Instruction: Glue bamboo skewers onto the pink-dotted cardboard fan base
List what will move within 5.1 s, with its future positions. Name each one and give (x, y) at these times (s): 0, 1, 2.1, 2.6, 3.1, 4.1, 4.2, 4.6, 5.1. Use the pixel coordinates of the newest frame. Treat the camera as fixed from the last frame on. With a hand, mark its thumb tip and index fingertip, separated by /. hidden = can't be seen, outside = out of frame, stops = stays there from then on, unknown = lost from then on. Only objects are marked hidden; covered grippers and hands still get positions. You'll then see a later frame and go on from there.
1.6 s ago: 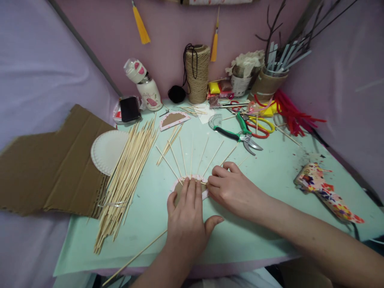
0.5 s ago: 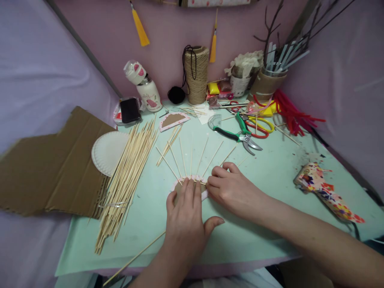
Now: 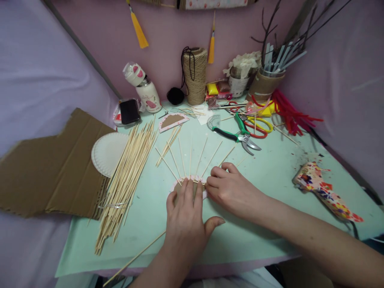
short bamboo skewer: (202, 183) (202, 184) (204, 184) (203, 185) (206, 187) (206, 185) (206, 182) (205, 178) (204, 164)
left hand: (225, 217)/(202, 184) (218, 214)/(202, 183) (201, 202)/(205, 199) stops
right hand: (207, 191)/(214, 193) (206, 189)/(214, 192) (213, 184)/(223, 189) (215, 183)/(222, 190) (216, 186)/(223, 195) (217, 185)/(221, 192) (218, 182)/(222, 188) (216, 173)/(222, 181) (230, 159)/(228, 167)

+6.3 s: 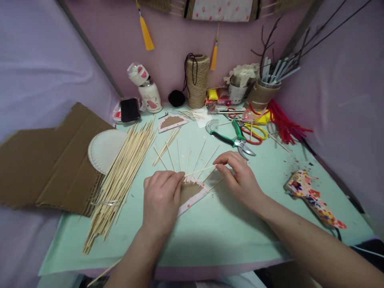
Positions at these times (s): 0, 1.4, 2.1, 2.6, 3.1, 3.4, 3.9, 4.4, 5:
pink-dotted cardboard fan base with skewer ribs: (187, 194) (178, 193) (179, 196) (181, 196) (183, 194) (185, 193) (187, 191) (188, 189) (190, 188)
short bamboo skewer: (199, 171) (202, 205) (206, 219) (209, 216) (210, 212) (211, 209) (213, 205) (214, 204) (219, 207)
left hand: (179, 178)/(184, 176) (187, 210)/(196, 213) (188, 223)/(198, 225) (189, 221)/(200, 221) (189, 216)/(201, 216) (193, 211)/(203, 214) (195, 207)/(205, 209) (197, 206)/(205, 209) (202, 208)/(211, 212)
right hand: (219, 163)/(216, 166) (224, 144)/(217, 140) (224, 145)/(217, 140) (228, 145)/(219, 139) (230, 145)/(222, 138) (232, 145)/(224, 137) (240, 141)/(232, 132) (254, 136)/(245, 129) (252, 138)/(241, 135)

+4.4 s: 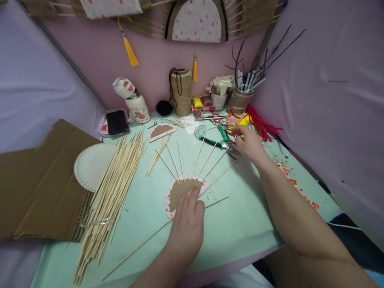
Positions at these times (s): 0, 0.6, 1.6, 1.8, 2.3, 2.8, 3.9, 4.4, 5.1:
short bamboo skewer: (210, 206) (215, 208) (227, 224) (227, 225) (225, 219) (221, 215) (217, 212) (199, 205) (199, 182)
left hand: (194, 210)/(203, 212) (199, 212)/(208, 214) (209, 229)/(219, 230) (210, 229)/(220, 230) (206, 228)/(217, 227) (205, 226)/(213, 226) (203, 219)/(209, 222) (193, 210)/(199, 211) (189, 201)/(194, 188)
right hand: (237, 138)/(230, 132) (237, 140)/(227, 138) (231, 130)/(228, 131) (244, 122)/(240, 124) (199, 169)/(199, 170) (200, 177)/(198, 180) (200, 177)/(196, 179) (208, 201)/(205, 199) (214, 186)/(213, 188)

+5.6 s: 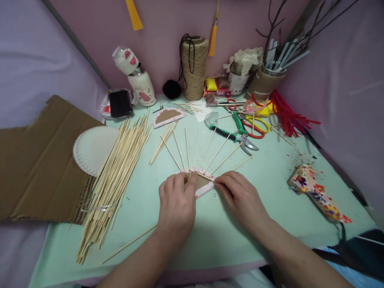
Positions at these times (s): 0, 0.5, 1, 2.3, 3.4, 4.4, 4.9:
right hand: (218, 183)/(215, 184) (217, 183)/(213, 185) (217, 184)/(213, 186) (216, 184)/(213, 185) (227, 186)/(219, 185) stops

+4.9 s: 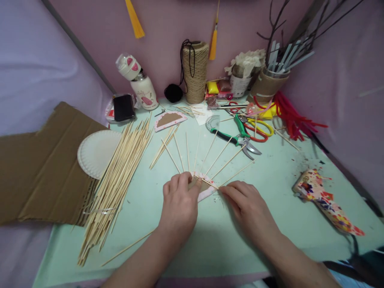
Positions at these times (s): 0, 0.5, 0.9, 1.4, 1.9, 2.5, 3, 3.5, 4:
left hand: (192, 190)/(201, 180) (191, 190)/(202, 181) (186, 188)/(201, 177) (194, 188)/(206, 179) (197, 189)/(207, 181) (197, 188)/(206, 182) (197, 188)/(206, 182) (195, 189)/(206, 185) (199, 188)/(206, 187)
right hand: (227, 192)/(218, 191) (226, 192)/(219, 192) (225, 192)/(219, 191) (224, 193)/(218, 191) (223, 193)/(219, 192) (223, 193)/(219, 193) (228, 190)/(223, 186) (248, 196)/(244, 204) (236, 192)/(234, 202)

